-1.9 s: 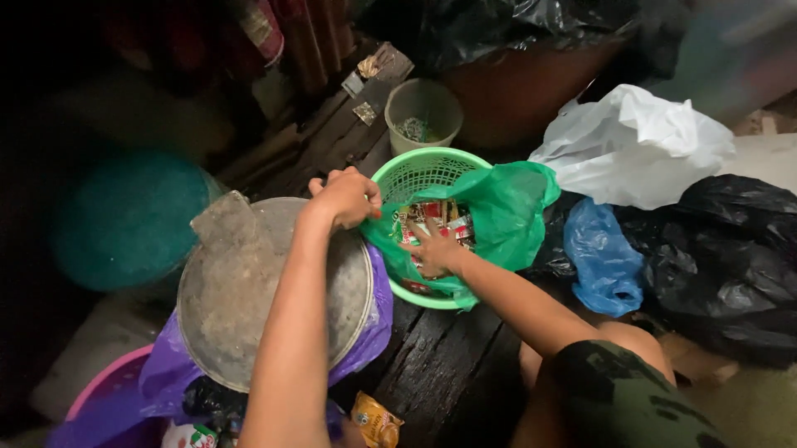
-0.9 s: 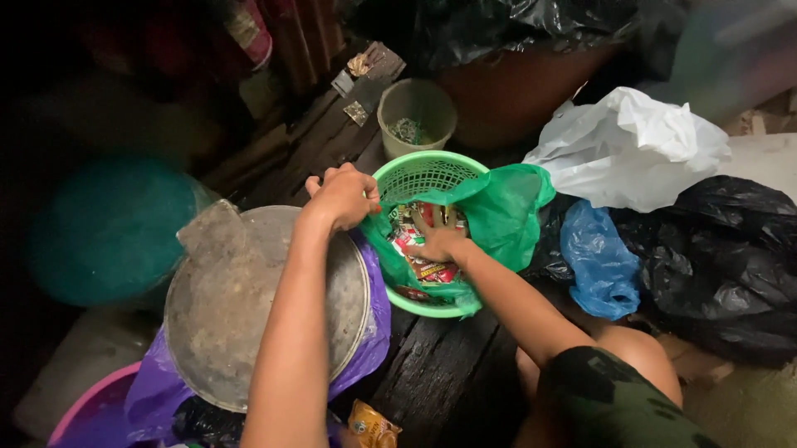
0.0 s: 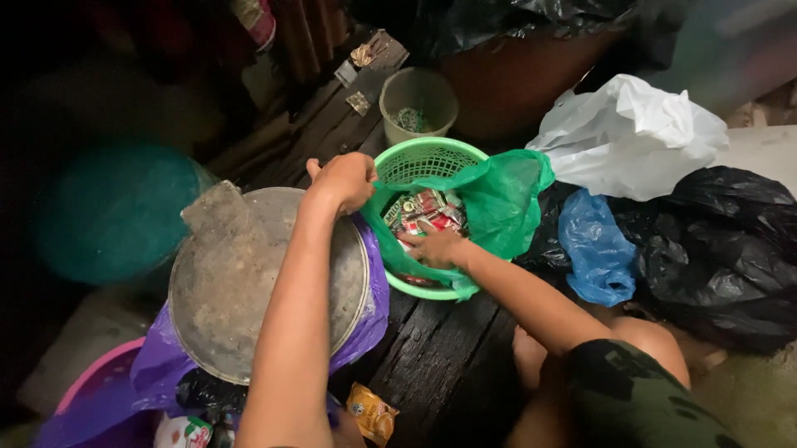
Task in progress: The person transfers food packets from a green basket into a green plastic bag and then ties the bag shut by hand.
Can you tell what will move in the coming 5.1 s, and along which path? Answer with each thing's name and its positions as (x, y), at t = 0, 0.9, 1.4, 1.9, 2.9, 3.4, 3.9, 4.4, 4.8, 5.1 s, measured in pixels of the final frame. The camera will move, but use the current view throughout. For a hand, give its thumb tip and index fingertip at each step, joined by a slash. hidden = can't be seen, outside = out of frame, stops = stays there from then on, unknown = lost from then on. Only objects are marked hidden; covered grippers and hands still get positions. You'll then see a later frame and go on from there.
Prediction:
left hand: (364, 185)/(368, 190) (363, 188)/(368, 190) (361, 184)/(372, 185) (359, 183)/(369, 189) (361, 182)/(375, 177) (356, 178)/(377, 171) (343, 177)/(364, 175) (343, 180)/(364, 177) (349, 178)/(362, 174) (355, 180)/(366, 176)
right hand: (430, 261)/(406, 257) (442, 265)/(438, 224) (442, 247)/(439, 225) (423, 266)/(410, 266) (430, 228)/(421, 220) (454, 260)/(452, 254) (452, 269)/(441, 233) (458, 233)/(457, 218) (462, 245)/(449, 243) (442, 268)/(444, 263)

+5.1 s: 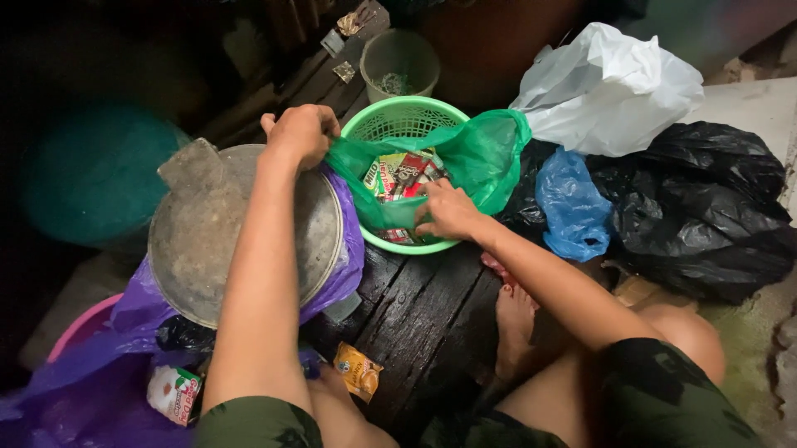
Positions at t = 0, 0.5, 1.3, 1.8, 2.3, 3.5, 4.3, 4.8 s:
left hand: (325, 142)/(336, 138) (381, 178)/(384, 176) (379, 206)/(383, 205) (382, 224)/(382, 208) (392, 192)/(389, 196) (386, 181)/(390, 171) (368, 216)/(371, 208) (361, 177)/(374, 178)
right hand: (418, 233)/(420, 228) (416, 231)/(419, 226) (423, 223)/(425, 223) (422, 226)/(423, 221) (432, 198)/(433, 189) (446, 176)/(444, 175) (439, 230)/(432, 229) (437, 204)/(434, 199)

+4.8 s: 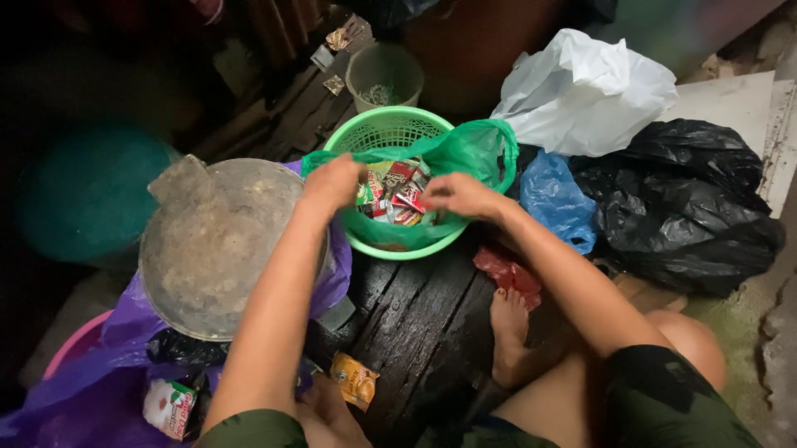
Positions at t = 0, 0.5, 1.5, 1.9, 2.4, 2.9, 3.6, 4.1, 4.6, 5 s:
green plastic bag: (415, 183) (410, 183) (414, 180) (414, 173) (419, 179) (421, 174) (429, 170) (418, 166) (422, 166) (416, 162)
left hand: (348, 186)/(361, 187) (319, 150)/(326, 147) (324, 137)/(327, 141) (325, 152)/(311, 134) (325, 158)/(323, 170) (357, 149)/(358, 128) (377, 124)/(385, 120) (326, 114)/(331, 117) (362, 127)/(359, 117) (342, 119)/(341, 119)
right hand: (423, 210)/(421, 206) (491, 149)/(486, 137) (512, 113)/(509, 98) (493, 140)/(504, 109) (518, 115)/(523, 89) (500, 107)/(534, 65) (458, 204)/(465, 206) (487, 177)/(497, 184) (487, 149)/(519, 117) (503, 119)/(505, 122)

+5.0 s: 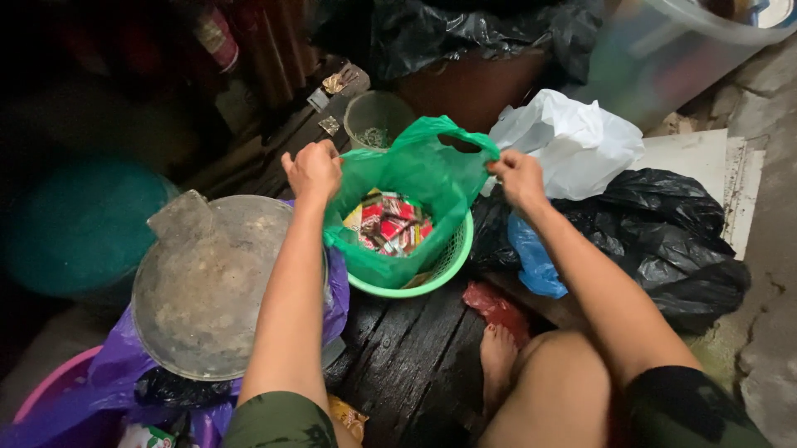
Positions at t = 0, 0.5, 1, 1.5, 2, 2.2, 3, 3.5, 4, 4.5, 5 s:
green plastic bag: (406, 203) (399, 207) (400, 207) (397, 213) (397, 213) (397, 213) (400, 216) (400, 224) (404, 210) (406, 222) (400, 216)
bunch of food packets: (390, 223) (382, 222) (383, 226) (374, 227) (374, 227) (375, 226) (382, 231) (388, 232) (398, 220) (394, 229) (394, 221)
left hand: (337, 161)/(336, 161) (331, 167)/(331, 167) (332, 169)/(327, 155) (341, 161)/(343, 156) (334, 160)/(334, 155) (337, 170)/(331, 159) (330, 172)/(322, 160) (309, 173)/(312, 173) (303, 178)/(307, 179) (318, 193)/(318, 180) (298, 176)/(298, 174)
right hand: (487, 165)/(489, 168) (475, 180)/(482, 177) (475, 176)/(481, 153) (463, 136)/(468, 129) (456, 164)/(455, 135) (449, 170)/(451, 134) (479, 173)/(482, 131) (457, 214)/(458, 214) (502, 211)/(500, 211) (443, 265)/(427, 247) (450, 244)/(462, 245)

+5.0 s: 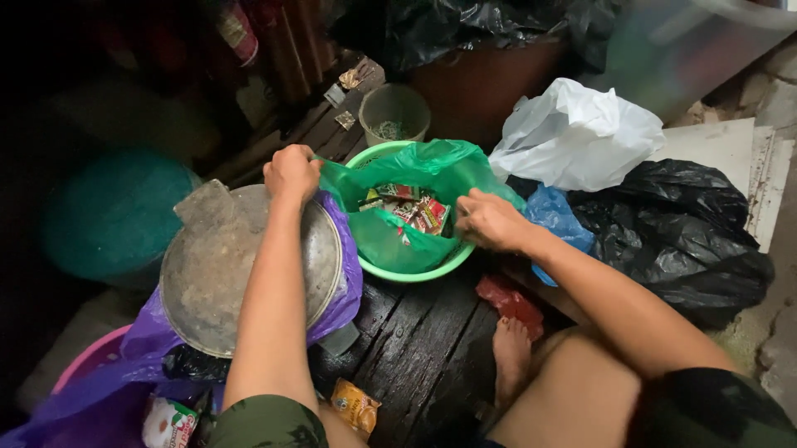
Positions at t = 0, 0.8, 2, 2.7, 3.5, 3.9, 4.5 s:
green plastic bag: (413, 205) (413, 205) (404, 198) (398, 209) (409, 202) (407, 204) (415, 205)
bunch of food packets: (407, 210) (409, 208) (402, 201) (415, 212) (424, 204) stops
left hand: (315, 166)/(314, 164) (329, 151)/(335, 149) (321, 122)/(325, 120) (351, 127)/(350, 126) (372, 117)/(369, 120) (342, 110)/(341, 105) (384, 141)/(375, 116)
right hand: (462, 233)/(475, 234) (474, 246)/(487, 239) (500, 187)/(498, 192) (491, 207)/(485, 199) (498, 166)/(496, 157) (503, 156)/(501, 148) (493, 169)/(493, 159)

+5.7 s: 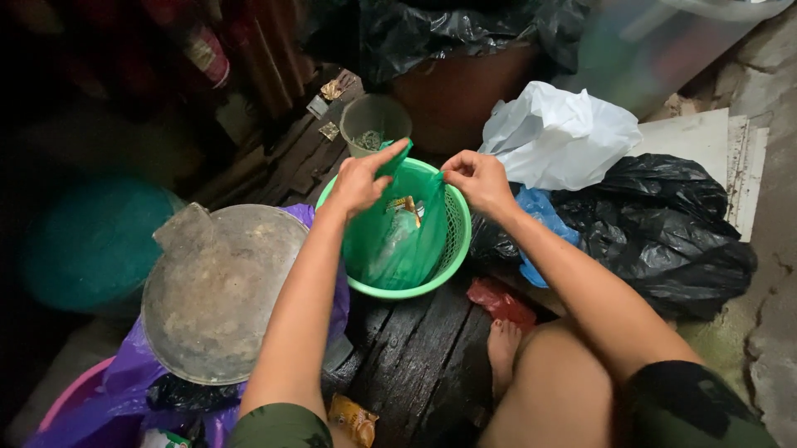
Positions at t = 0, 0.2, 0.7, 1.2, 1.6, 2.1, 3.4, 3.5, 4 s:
left hand: (389, 180)/(406, 139) (382, 175)/(382, 122) (403, 187)/(407, 173) (404, 200)/(411, 172) (388, 215)/(389, 191) (403, 225)/(393, 188) (380, 203)/(379, 191) (381, 202)/(381, 196) (383, 197)/(389, 198)
right hand: (441, 175)/(441, 169) (447, 174)/(445, 168) (442, 175)/(438, 168) (429, 187)/(425, 179) (438, 177)/(440, 170) (436, 178)/(435, 173) (412, 210)/(407, 215) (412, 208)/(404, 211) (413, 207)/(415, 214)

